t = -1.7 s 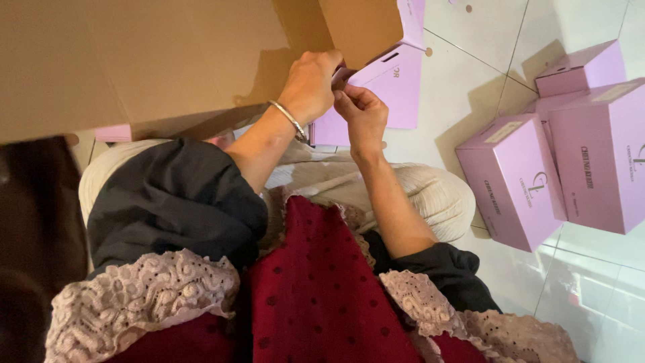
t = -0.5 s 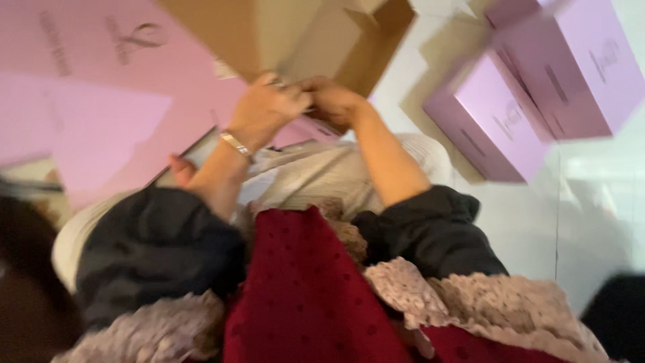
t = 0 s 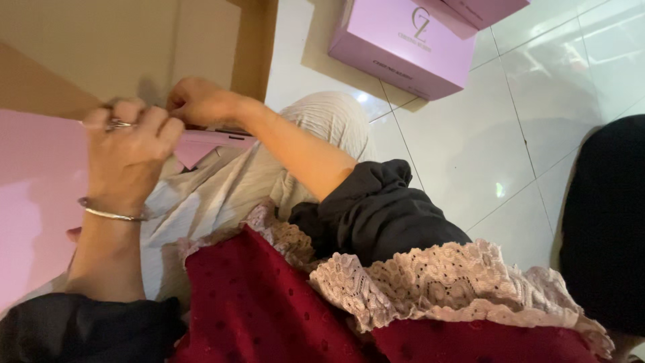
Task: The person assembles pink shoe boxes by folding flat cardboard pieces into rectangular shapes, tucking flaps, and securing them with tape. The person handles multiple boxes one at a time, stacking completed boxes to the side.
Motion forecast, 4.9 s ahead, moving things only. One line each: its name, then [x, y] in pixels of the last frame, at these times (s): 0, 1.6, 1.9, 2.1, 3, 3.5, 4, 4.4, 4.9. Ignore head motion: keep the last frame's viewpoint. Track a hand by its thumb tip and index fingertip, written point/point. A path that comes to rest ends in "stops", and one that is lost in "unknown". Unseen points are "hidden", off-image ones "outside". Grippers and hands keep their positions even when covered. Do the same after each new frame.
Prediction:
partly folded pink cardboard shoe box: [151, 66] hidden [212, 63] [191, 62] [207, 59] [206, 57] [202, 52] [192, 46] [146, 52]

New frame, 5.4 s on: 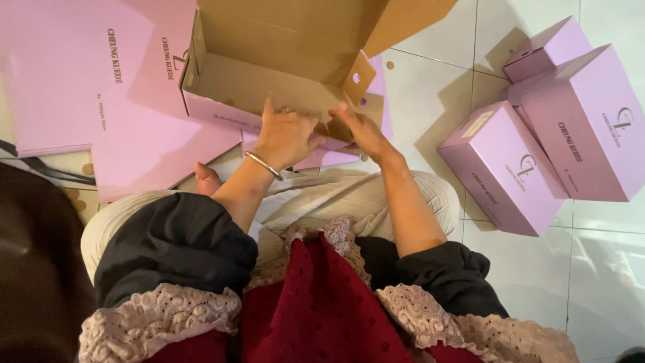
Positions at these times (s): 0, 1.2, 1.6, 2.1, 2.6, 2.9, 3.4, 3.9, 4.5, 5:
partly folded pink cardboard shoe box: [282, 76] [243, 91] [237, 90] [280, 77] [304, 74] [307, 67] [329, 61] [323, 65] [325, 70] [330, 71]
left hand: [322, 141]/[313, 117] [307, 134]/[301, 109] [327, 146]/[307, 113] [294, 139]/[311, 113] [261, 119]/[270, 122] [283, 112]/[293, 109] [300, 97]/[307, 96] [305, 95]/[312, 97] [315, 107]/[323, 111] [309, 109]/[320, 113]
right hand: [349, 107]/[335, 113] [346, 120]/[359, 105] [342, 113]/[334, 102] [336, 110]/[345, 97] [333, 108]/[341, 107] [316, 122]/[316, 100] [330, 113]/[342, 97] [333, 125]/[343, 119] [325, 123]/[338, 109] [331, 121]/[346, 110]

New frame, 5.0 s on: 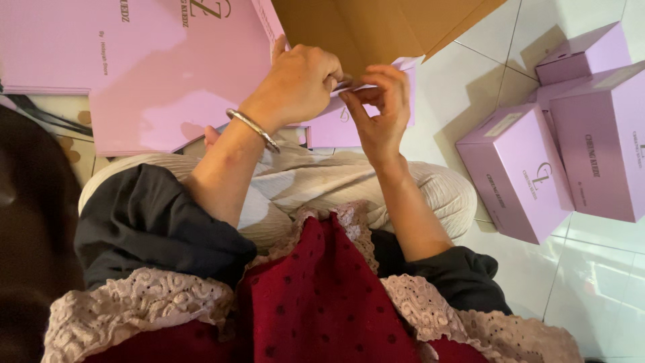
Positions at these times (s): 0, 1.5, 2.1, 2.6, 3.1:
partly folded pink cardboard shoe box: [353, 40] [351, 61] [344, 61] [345, 61] [339, 63]
left hand: [325, 79]/[335, 85] [310, 109]/[314, 100] [308, 104]/[306, 95] [312, 115]/[313, 104] [307, 105]/[309, 99]
right hand: [346, 96]/[364, 86] [326, 122]/[318, 125] [320, 122]/[312, 126] [319, 122]/[313, 126] [312, 121]/[307, 125]

